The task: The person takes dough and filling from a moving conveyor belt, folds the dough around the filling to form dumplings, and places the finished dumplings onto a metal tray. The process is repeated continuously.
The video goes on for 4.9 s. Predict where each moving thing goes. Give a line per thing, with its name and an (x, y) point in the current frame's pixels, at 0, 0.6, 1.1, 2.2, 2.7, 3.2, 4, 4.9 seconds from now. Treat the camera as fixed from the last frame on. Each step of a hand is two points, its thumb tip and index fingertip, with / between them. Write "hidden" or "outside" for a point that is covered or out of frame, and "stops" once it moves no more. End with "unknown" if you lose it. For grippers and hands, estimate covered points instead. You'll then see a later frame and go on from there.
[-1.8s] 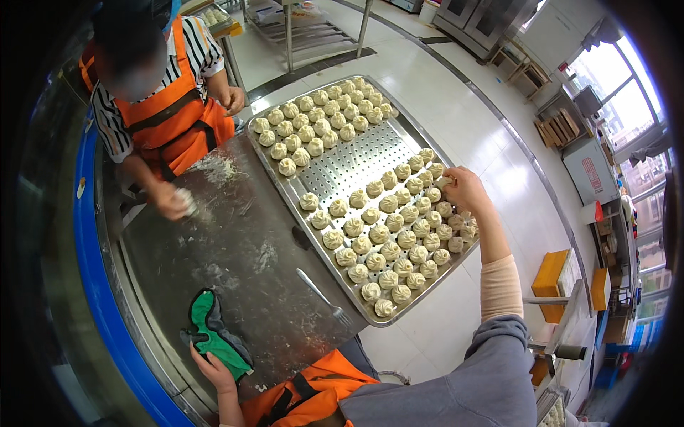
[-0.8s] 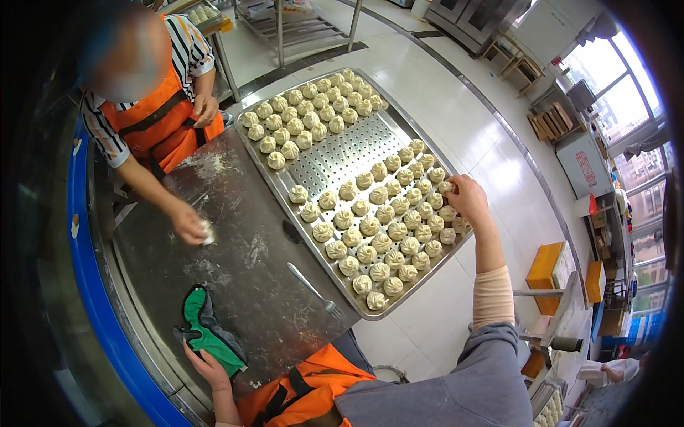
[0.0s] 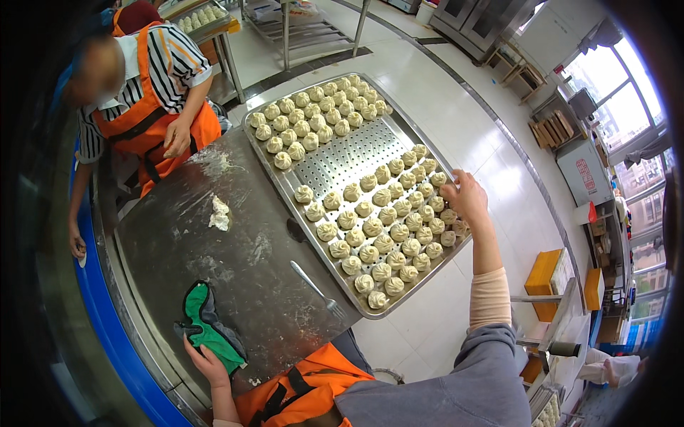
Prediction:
dumpling wrapper with filling: hidden hidden hidden (70, 256) (92, 258) (93, 287) (111, 330) (138, 387)
left hand: (200, 345)/(184, 333) (202, 344)/(186, 333) (208, 341)/(180, 334) (96, 284)/(95, 277) (83, 248)/(81, 250) (99, 288)/(94, 287) (112, 321)/(113, 326) (142, 380)/(140, 380)
right hand: (444, 188)/(452, 180) (438, 179)/(444, 173) (409, 196)/(399, 184) (221, 323)/(219, 324) (227, 329)/(225, 331) (225, 328)/(223, 329) (219, 319)/(214, 315) (144, 366)/(143, 360)

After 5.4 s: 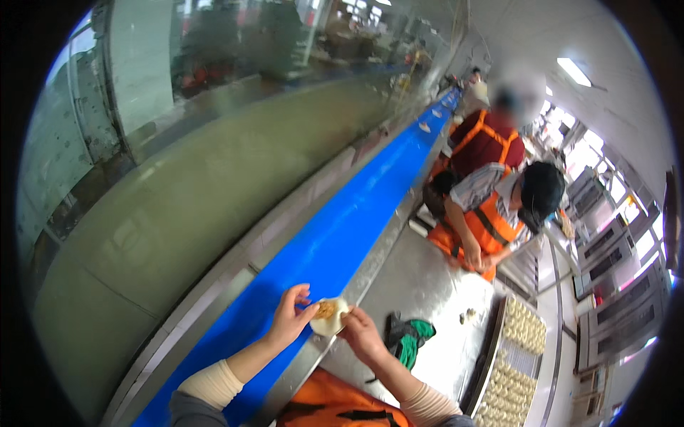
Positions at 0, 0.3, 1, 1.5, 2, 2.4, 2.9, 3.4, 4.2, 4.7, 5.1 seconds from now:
dumpling wrapper with filling: (328, 316) (384, 360) (412, 397) (413, 401) (420, 398) (416, 399) (414, 401) (412, 400) stops
left hand: (312, 306)/(309, 290) (367, 346)/(386, 342) (402, 402)/(405, 378) (399, 406)/(400, 398) (406, 399)/(407, 398) (402, 398)/(402, 395) (397, 404)/(398, 399) (395, 404)/(397, 400) (393, 406)/(396, 398) (394, 404)/(399, 393) (394, 400)/(403, 389)
right hand: (342, 312)/(334, 311) (389, 361)/(385, 358) (409, 399)/(408, 394) (411, 397)/(407, 395) (409, 401)/(404, 400) (406, 402)/(404, 399) (407, 402)/(409, 398) (408, 403)/(412, 399) (403, 403)/(406, 398) stops

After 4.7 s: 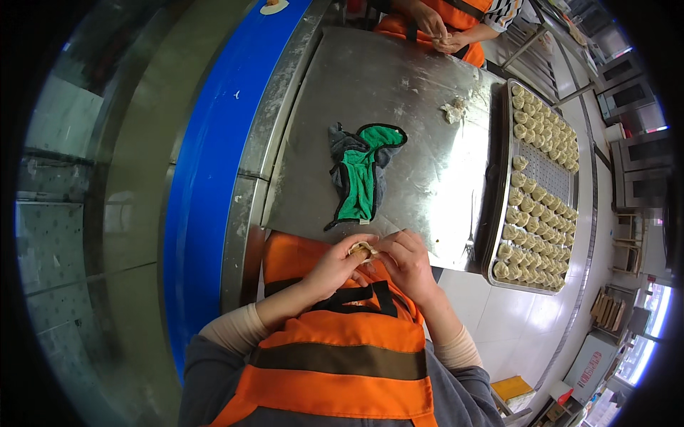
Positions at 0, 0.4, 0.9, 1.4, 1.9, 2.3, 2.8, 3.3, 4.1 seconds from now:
left hand: (367, 255)/(375, 236) (368, 250)/(376, 230) (365, 249)/(376, 234) (360, 250)/(374, 230) (354, 229)/(371, 235) (358, 222)/(369, 241) (356, 221)/(367, 242) (360, 228)/(369, 246) (364, 230)/(368, 242)

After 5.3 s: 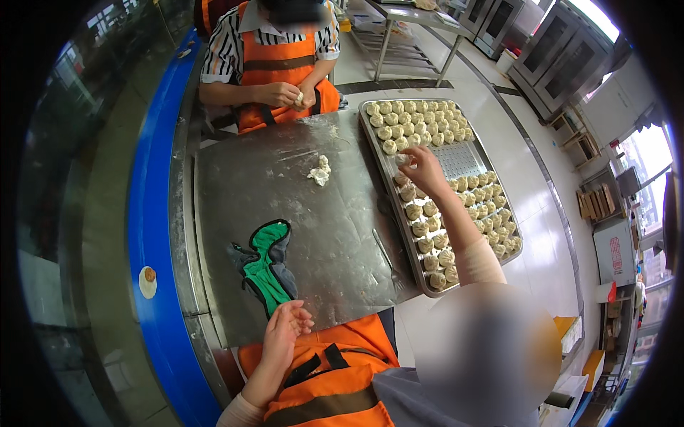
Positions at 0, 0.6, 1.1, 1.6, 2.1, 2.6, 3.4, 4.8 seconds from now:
dumpling wrapper with filling: (404, 160) hidden hidden hidden hidden hidden (360, 203) (360, 203)
dumpling wrapper with filling: (147, 282) (147, 282) (161, 358) (172, 390) (187, 423) outside (254, 343) (272, 349)
left hand: (282, 306)/(299, 304) (261, 327)/(272, 321) (182, 352)/(166, 347) (187, 384)/(175, 384) (199, 406)/(196, 410) outside/(198, 422) (273, 333)/(274, 321) (295, 336)/(292, 323)
right hand: (402, 167)/(402, 152) (404, 160)/(408, 151) (370, 200)/(362, 188) (297, 258)/(284, 252) (208, 409)/(192, 406) (217, 419)/(207, 415) (283, 320)/(268, 296) (301, 330)/(297, 324)

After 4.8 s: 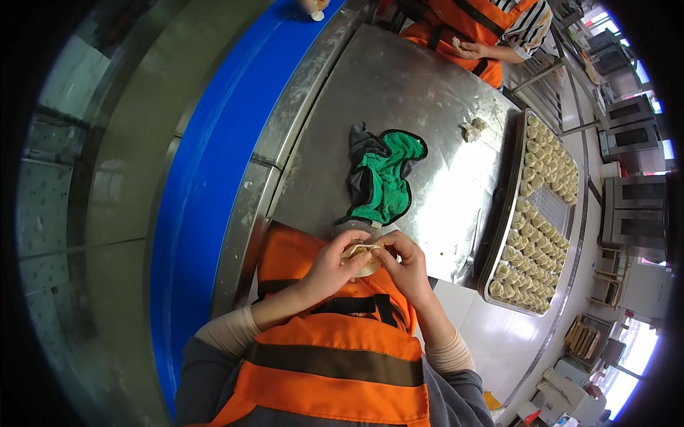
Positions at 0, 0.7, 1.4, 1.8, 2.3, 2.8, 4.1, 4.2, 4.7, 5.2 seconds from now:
left hand: (364, 254)/(368, 240) (363, 254)/(370, 243) (359, 254)/(368, 242) (358, 253)/(371, 243) (359, 251)/(371, 238) (357, 247)/(370, 243) (354, 228)/(364, 245) (354, 228)/(365, 246) (352, 230)/(362, 242) (358, 241)/(357, 250)
right hand: (375, 252)/(376, 245) (376, 254)/(376, 246) (371, 257)/(372, 249) (377, 254)/(374, 247) (372, 255)/(371, 245) (372, 256)/(371, 247) (365, 259)/(367, 253) (366, 258)/(368, 253) (368, 258)/(365, 249) (369, 265)/(362, 257)

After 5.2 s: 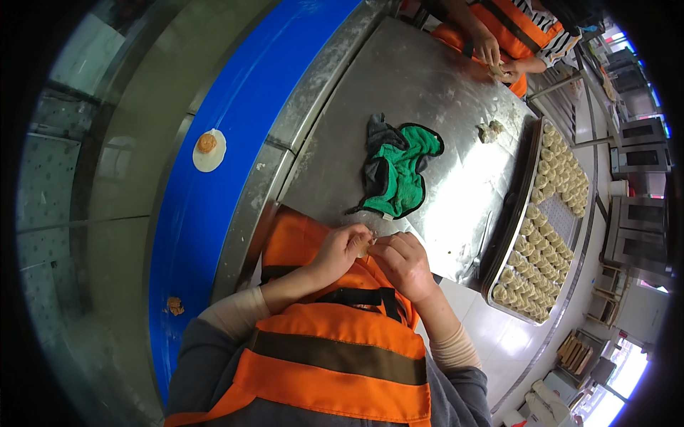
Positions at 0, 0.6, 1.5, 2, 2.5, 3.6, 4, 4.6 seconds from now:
dumpling wrapper with filling: (366, 246) (348, 247) (513, 238) (567, 210) (558, 205) stops
dumpling wrapper with filling: (210, 149) (210, 149) (167, 261) (257, 239) (388, 242) (374, 263) (379, 267) (391, 262)
left hand: (369, 231)/(367, 240) (314, 220)/(322, 202) (161, 247)/(158, 249) (237, 227)/(244, 212) (366, 216)/(382, 215) (377, 258)/(377, 252) (375, 250)/(384, 258) (388, 251)/(393, 253)
right hand: (377, 257)/(372, 248) (355, 255)/(356, 230) (464, 237)/(478, 218) (540, 206)/(549, 199) (541, 208)/(554, 199) (386, 260)/(381, 258) (385, 262)/(379, 258) (404, 258)/(399, 253)

